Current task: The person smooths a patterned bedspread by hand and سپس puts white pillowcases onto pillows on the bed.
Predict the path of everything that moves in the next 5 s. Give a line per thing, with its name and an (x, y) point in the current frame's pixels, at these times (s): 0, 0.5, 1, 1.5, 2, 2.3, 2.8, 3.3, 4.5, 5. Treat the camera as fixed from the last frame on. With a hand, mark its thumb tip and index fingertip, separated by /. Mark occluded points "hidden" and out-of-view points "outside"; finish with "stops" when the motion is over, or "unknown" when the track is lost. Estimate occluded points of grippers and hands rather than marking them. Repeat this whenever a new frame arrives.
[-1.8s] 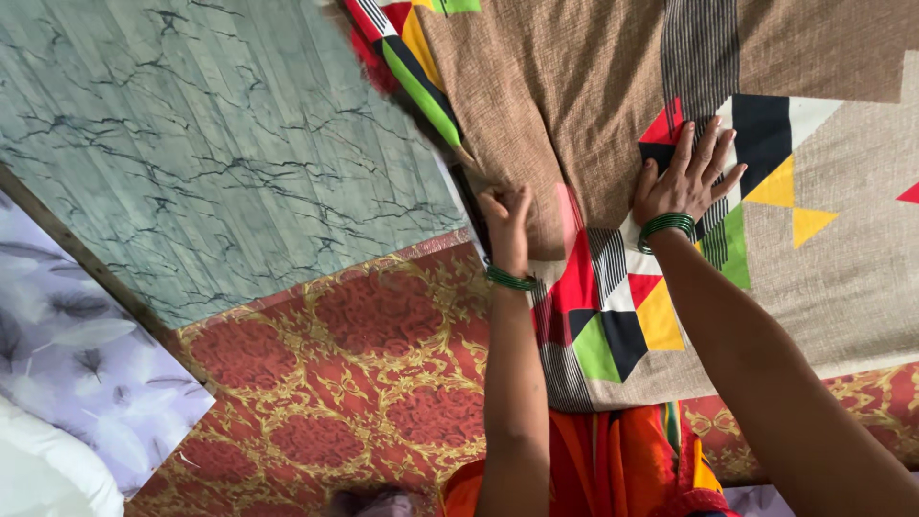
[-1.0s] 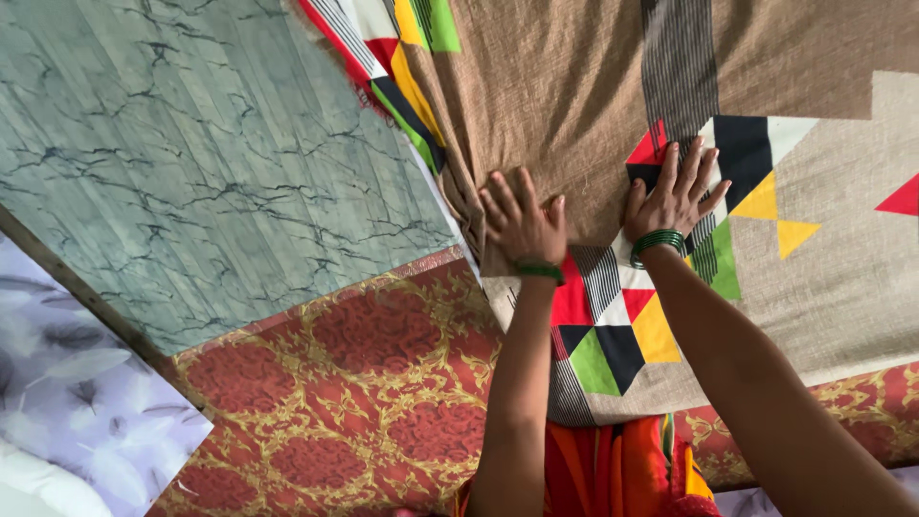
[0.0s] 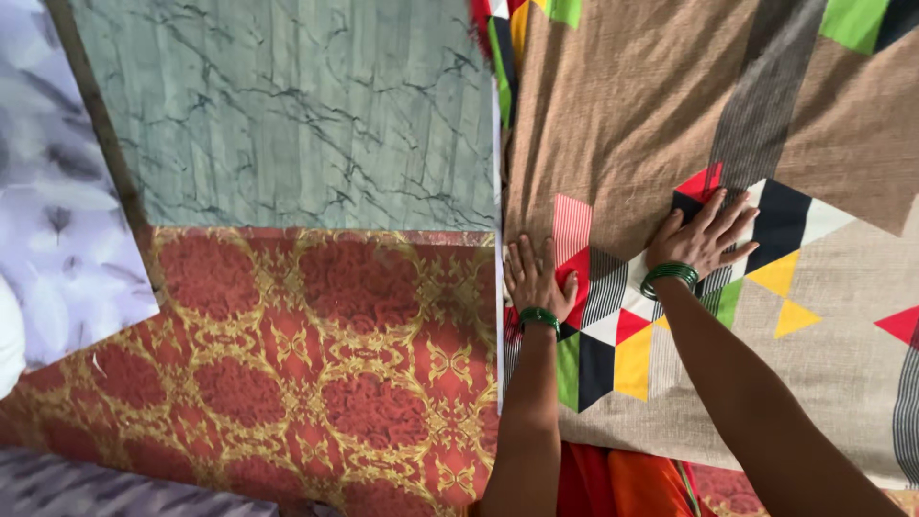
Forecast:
brown geometric-patterned bedspread: (718, 201) (695, 207) (698, 202) (687, 192) (675, 171) (687, 138) (688, 115) (682, 112) (694, 118) (668, 103)
left hand: (573, 274)/(545, 237) (574, 273)/(548, 237) (574, 271)/(548, 235) (577, 274)/(549, 235) (578, 276)/(552, 239) (565, 237)/(542, 209) (469, 17)/(457, 6) (515, 41)/(501, 35) (586, 83)/(523, 35) (542, 9)/(531, 20)
right hand: (676, 207)/(725, 187) (644, 210)/(688, 183) (615, 177)/(647, 137) (553, 165)/(568, 116) (573, 111)/(615, 71) (576, 114)/(615, 77) stops

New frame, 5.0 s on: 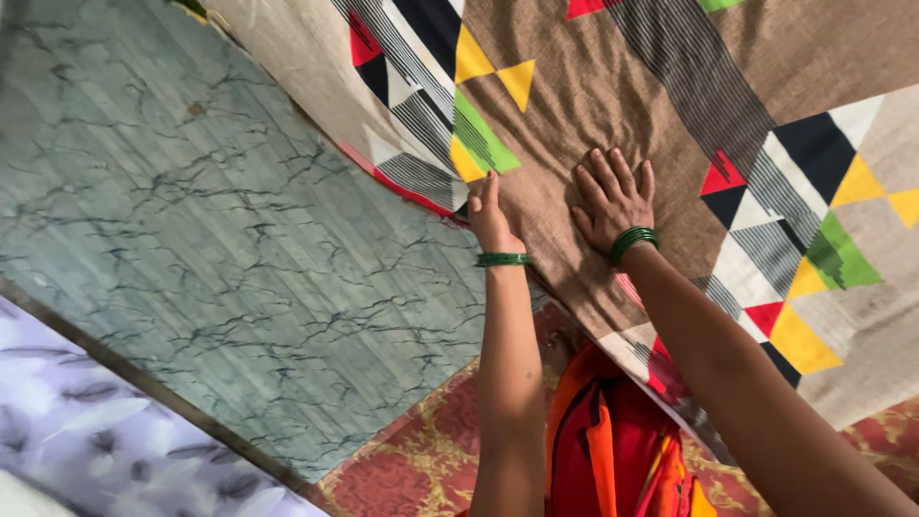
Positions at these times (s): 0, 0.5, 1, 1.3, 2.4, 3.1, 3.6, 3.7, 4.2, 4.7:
brown geometric-patterned bedspread: (639, 151) (624, 95) (621, 52) (619, 27) (693, 23) (741, 8) outside outside outside outside
left hand: (487, 175)/(479, 175) (457, 142)/(434, 149) (513, 148)/(463, 130) (512, 150)/(462, 131) (515, 150)/(467, 127) (763, 87)/(790, 27) outside outside outside outside
right hand: (575, 210)/(580, 168) (579, 210)/(584, 167) (575, 215)/(578, 176) (646, 126)/(673, 74) (742, 120)/(799, 119) (731, 132)/(786, 130) stops

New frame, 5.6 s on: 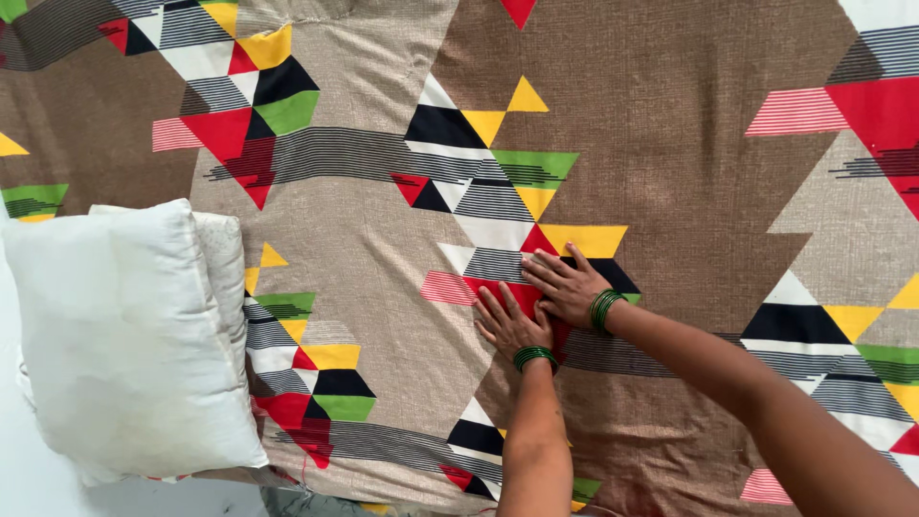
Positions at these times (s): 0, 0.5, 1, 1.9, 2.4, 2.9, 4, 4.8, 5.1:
brown geometric-patterned bedspread: (560, 237) (556, 230) (552, 231) (542, 227) (538, 223) (540, 224) (523, 203) (514, 209) (503, 207)
left hand: (536, 299)/(499, 280) (537, 300)/(499, 280) (538, 298)/(499, 280) (538, 297)/(500, 280) (539, 298)/(501, 280) (539, 300)/(502, 281) (490, 172)/(448, 150) (420, 234)/(372, 225) (420, 234)/(373, 224)
right hand: (537, 307)/(523, 269) (569, 169)/(585, 125) (523, 281)/(512, 243) (505, 281)/(489, 249) (496, 222)/(492, 182) (560, 171)/(579, 127) (569, 170)/(590, 130) (569, 170)/(590, 129) (559, 164)/(586, 124)

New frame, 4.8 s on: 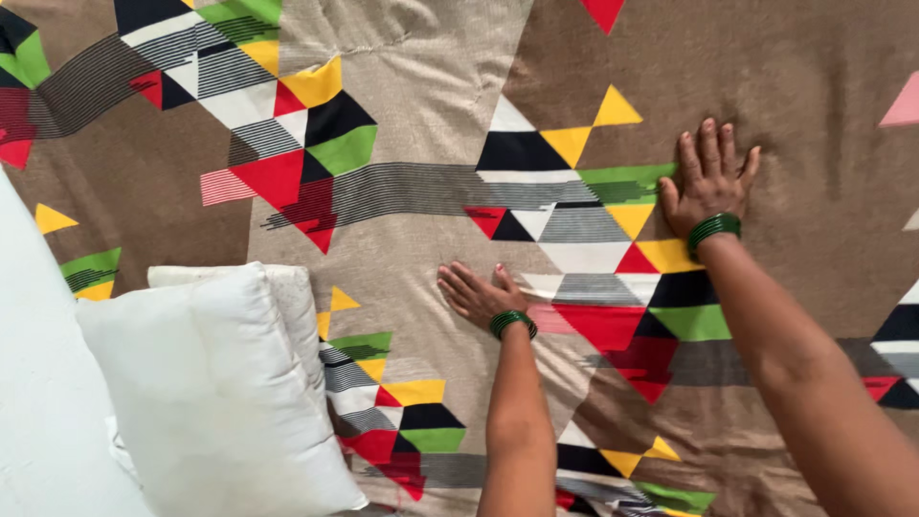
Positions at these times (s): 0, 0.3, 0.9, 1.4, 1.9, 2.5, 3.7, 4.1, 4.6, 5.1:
brown geometric-patterned bedspread: (603, 230) (592, 230) (577, 224) (569, 217) (577, 217) (587, 220) (581, 219) (580, 221) (576, 221) (571, 217)
left hand: (497, 264)/(447, 261) (497, 263)/(448, 259) (500, 265)/(450, 260) (498, 260)/(450, 258) (499, 260)/(452, 259) (500, 262)/(451, 257) (500, 265)/(451, 258) (498, 265)/(451, 258) (501, 265)/(452, 259) (489, 242)/(441, 227)
right hand: (663, 181)/(684, 134) (654, 178)/(682, 131) (490, 121)/(487, 69) (459, 39)/(480, 9) (446, 216)/(422, 186) (499, 177)/(503, 133) (632, 167)/(677, 130) (513, 257)/(518, 217) (586, 211)/(629, 185) (588, 209)/(631, 181)

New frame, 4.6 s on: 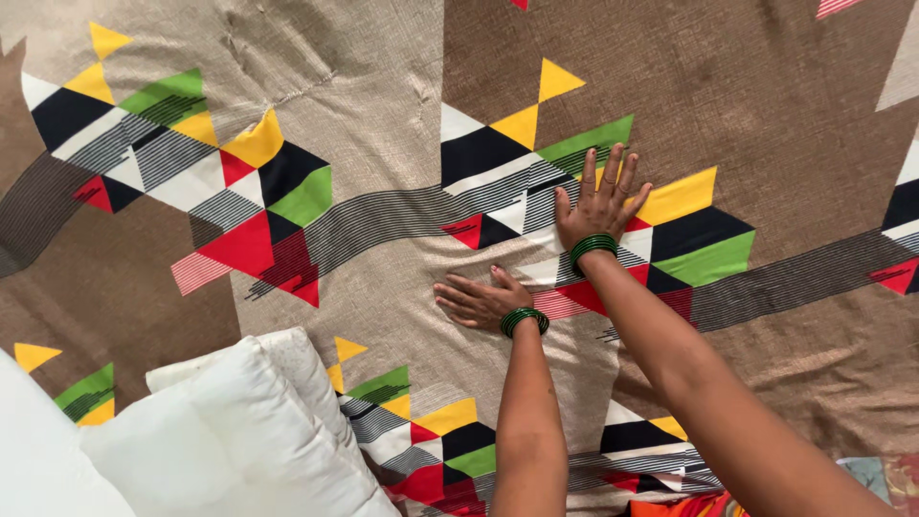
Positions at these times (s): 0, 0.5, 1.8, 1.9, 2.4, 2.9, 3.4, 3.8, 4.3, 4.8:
brown geometric-patterned bedspread: (553, 201) (549, 198) (532, 207) (529, 212) (518, 216) (510, 218) (485, 212) (464, 217) (436, 225) (439, 232)
left hand: (493, 267)/(443, 276) (474, 247)/(422, 248) (385, 291)/(347, 273) (384, 291)/(346, 273) (384, 291)/(347, 273) (383, 292)/(345, 274) (385, 293)/(346, 279) stops
right hand: (559, 188)/(593, 150) (561, 185)/(593, 146) (561, 185)/(596, 145) (562, 185)/(595, 146) (440, 337)/(416, 307) (399, 240)/(388, 194) (346, 156)/(335, 103) (338, 235)/(313, 200) (248, 162)/(228, 119) (311, 237)/(297, 194)

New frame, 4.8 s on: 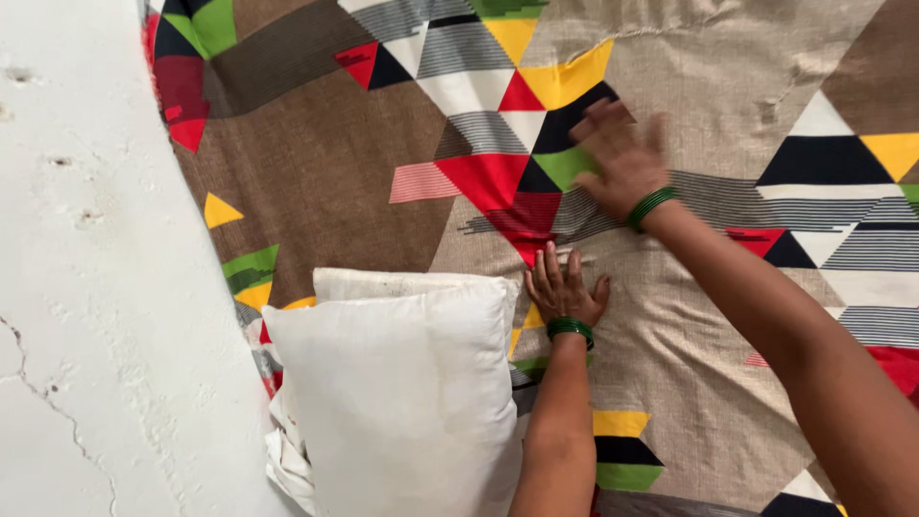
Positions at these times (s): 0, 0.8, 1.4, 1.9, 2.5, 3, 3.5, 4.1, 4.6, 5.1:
brown geometric-patterned bedspread: (704, 230) (678, 249) (734, 306) (737, 319) (743, 275) stops
plump white pillow: (395, 405) (395, 405) (395, 405) (395, 405) (395, 405) (395, 405) (416, 416) (410, 441) (564, 508) outside
crumpled white pillowcase: hidden (307, 466) (307, 466) (307, 466) (307, 466) (307, 466) (307, 466) (307, 466) (307, 466) (333, 477)
left hand: (603, 272)/(572, 247) (604, 270)/(570, 242) (617, 416)/(593, 382) (605, 440)/(591, 404) outside outside/(417, 515) outside/(345, 504) outside/(456, 499) outside/(363, 504) (397, 511)/(386, 507)
right hand: (571, 187)/(572, 133) (579, 181)/(584, 133) (607, 415)/(594, 378) (620, 430)/(611, 395) outside outside outside outside outside outside

